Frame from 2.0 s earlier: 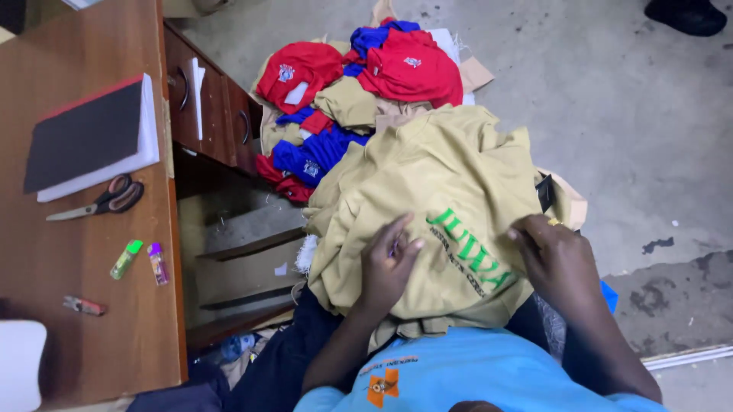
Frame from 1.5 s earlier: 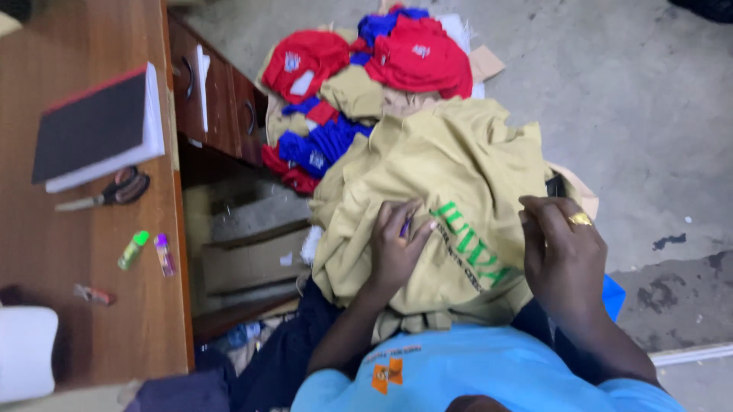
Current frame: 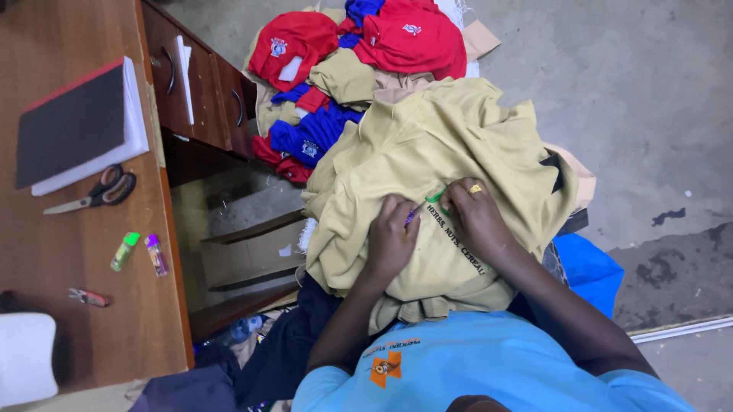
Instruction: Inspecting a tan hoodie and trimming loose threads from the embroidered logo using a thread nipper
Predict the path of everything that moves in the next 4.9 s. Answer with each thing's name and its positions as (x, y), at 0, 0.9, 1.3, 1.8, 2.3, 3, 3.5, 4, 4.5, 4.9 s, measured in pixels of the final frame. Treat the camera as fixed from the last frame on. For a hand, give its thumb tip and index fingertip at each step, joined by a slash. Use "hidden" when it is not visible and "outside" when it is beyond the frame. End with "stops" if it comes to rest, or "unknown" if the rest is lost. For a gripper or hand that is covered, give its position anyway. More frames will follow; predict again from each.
purple thread nipper: (412, 214) (413, 214) (417, 208) (414, 224) (401, 222) (431, 246) (421, 214) (419, 213) (408, 218) (420, 226)
left hand: (419, 214)/(418, 208) (424, 216)/(423, 200) (416, 215)/(417, 209) (422, 228)/(419, 211) (425, 220)/(422, 212) (448, 245)/(447, 239) (419, 223)/(421, 208) (416, 219)/(420, 205) (413, 229)/(409, 223) (422, 229)/(423, 216)
right hand: (444, 207)/(445, 204) (469, 190)/(459, 188) (496, 206)/(488, 205) (436, 206)/(433, 201) (434, 219)/(431, 200) (432, 215)/(431, 208) (445, 188)/(443, 202) (447, 190)/(443, 201) (431, 202)/(434, 207) (435, 201)/(434, 201)

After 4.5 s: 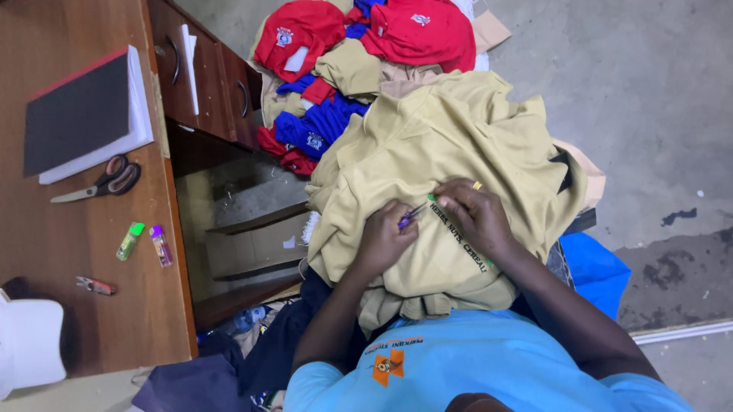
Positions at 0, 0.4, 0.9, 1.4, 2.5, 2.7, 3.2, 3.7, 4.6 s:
purple thread nipper: (411, 215) (423, 224) (408, 222) (418, 211) (435, 254) (445, 257) (409, 198) (451, 248) (447, 210)
left hand: (416, 227)/(412, 221) (425, 226)/(427, 214) (424, 229)/(423, 226) (424, 218)/(423, 189) (448, 259)/(454, 235) (459, 270)/(467, 247) (421, 201)/(418, 169) (467, 257)/(467, 226) (458, 217)/(454, 189)
right hand: (435, 201)/(438, 205) (439, 199)/(438, 200) (431, 218)/(432, 214) (460, 191)/(457, 206) outside (597, 184)/(610, 147) (490, 184)/(494, 191) (463, 199)/(463, 190) (453, 185)/(459, 169)

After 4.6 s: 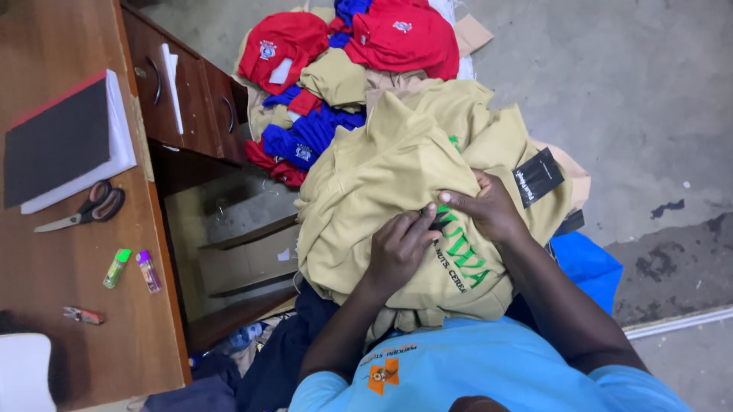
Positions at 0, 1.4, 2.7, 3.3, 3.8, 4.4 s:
tan hoodie with green logo: (412, 206) (408, 208) (397, 218) (398, 218) (388, 217) (393, 216)
purple thread nipper: (432, 227) (424, 213) (433, 254) (423, 248) (414, 240) (432, 271)
left hand: (443, 232)/(437, 205) (427, 221)/(426, 201) (441, 257)/(426, 238) (432, 253)/(420, 237) (423, 249)/(413, 231) (441, 280)/(437, 252)
right hand: (438, 198)/(443, 182) (442, 229)/(451, 189) (449, 222)/(443, 222) (447, 219)/(442, 221) (448, 278)/(453, 234) (442, 235)/(439, 216)

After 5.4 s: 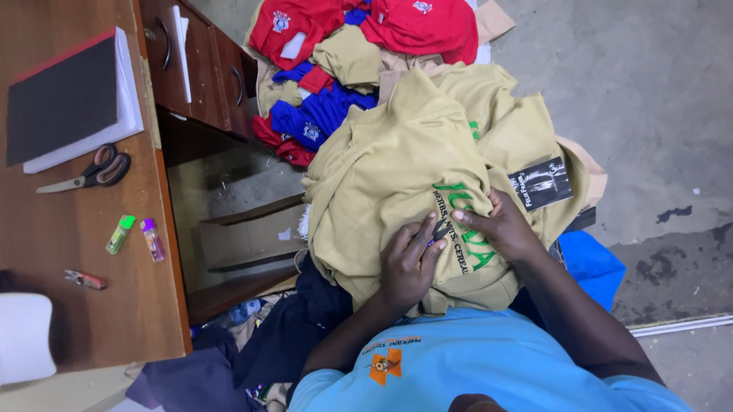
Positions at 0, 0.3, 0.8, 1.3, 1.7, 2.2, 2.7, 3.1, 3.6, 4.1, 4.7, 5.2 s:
purple thread nipper: (435, 237) (438, 234) (439, 232) (458, 285) (437, 244) (443, 243) (445, 243) (444, 242) (443, 236) (451, 253) (458, 246) (457, 246)
left hand: (445, 240)/(436, 213) (442, 239)/(438, 218) (443, 237)/(437, 218) (469, 284)/(471, 259) (446, 248)/(444, 229) (446, 247)/(445, 227) (450, 248)/(447, 226) (448, 247)/(445, 225) (444, 243)/(442, 224) (458, 252)/(456, 231) stops
right hand: (451, 215)/(447, 195) (454, 214)/(450, 193) (455, 219)/(451, 197) (453, 219)/(445, 191) (456, 191)/(445, 168) (455, 191)/(446, 171) (454, 191)/(446, 174) (455, 190)/(447, 172) (454, 191)/(445, 171) (467, 216)/(463, 193) (468, 197)/(450, 188) (466, 192)/(451, 187)

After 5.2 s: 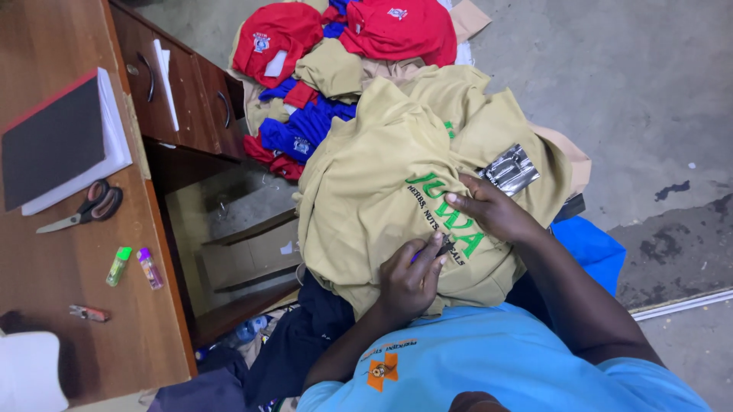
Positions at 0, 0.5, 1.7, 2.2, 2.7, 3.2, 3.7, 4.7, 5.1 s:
purple thread nipper: (439, 250) (450, 251) (366, 224) (417, 272) (386, 237) (404, 234) (400, 239) (431, 216) (400, 278)
left hand: (445, 255)/(442, 235) (452, 256)/(453, 238) (383, 210)/(382, 208) (430, 268)/(430, 241) (391, 235)/(390, 219) (418, 243)/(407, 200) (416, 239)/(401, 201) (434, 223)/(437, 204) (418, 263)/(414, 245)
right hand: (442, 195)/(428, 192) (440, 197)/(430, 192) (415, 171)/(431, 165) (496, 240)/(495, 195) (475, 173)/(477, 160) (452, 199)/(451, 200) (448, 201)/(448, 197) (457, 195)/(451, 208) (505, 289)/(500, 305)

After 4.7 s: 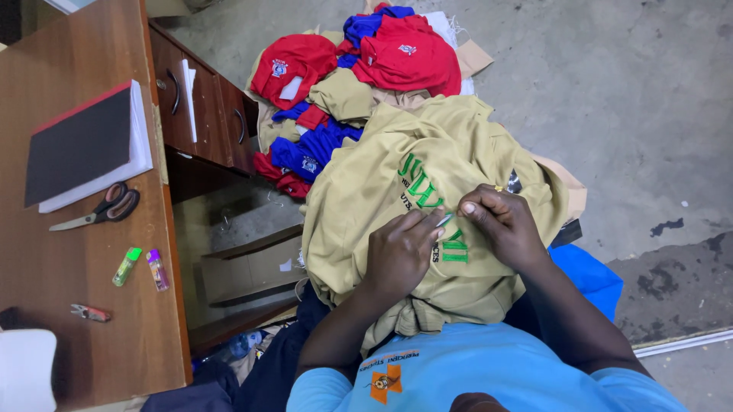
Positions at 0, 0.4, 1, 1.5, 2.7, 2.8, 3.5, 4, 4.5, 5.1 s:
tan hoodie with green logo: (421, 208) (421, 208) (420, 190) (411, 201) (437, 199) (437, 200) (435, 201) (437, 204) (436, 205) (431, 201)
purple thread nipper: (440, 221) (409, 277) (399, 230) hidden (462, 249) (458, 250) (436, 253) (430, 257) (437, 249) (446, 239)
left hand: (443, 227)/(446, 210) (426, 265)/(423, 246) (410, 225)/(415, 204) (391, 223)/(396, 203) (470, 259)/(471, 234) (471, 258)/(472, 234) (464, 254)/(451, 221) (447, 249)/(458, 254) (381, 229)/(382, 228) (447, 251)/(446, 224)
right hand: (464, 203)/(459, 215) (509, 289)/(503, 306) (450, 195)/(453, 186) (470, 248)/(478, 276) (496, 204)/(488, 213) (494, 202)/(486, 211) (488, 215)/(481, 227) (487, 225)/(480, 238) (494, 203)/(490, 224) (463, 232)/(465, 218)

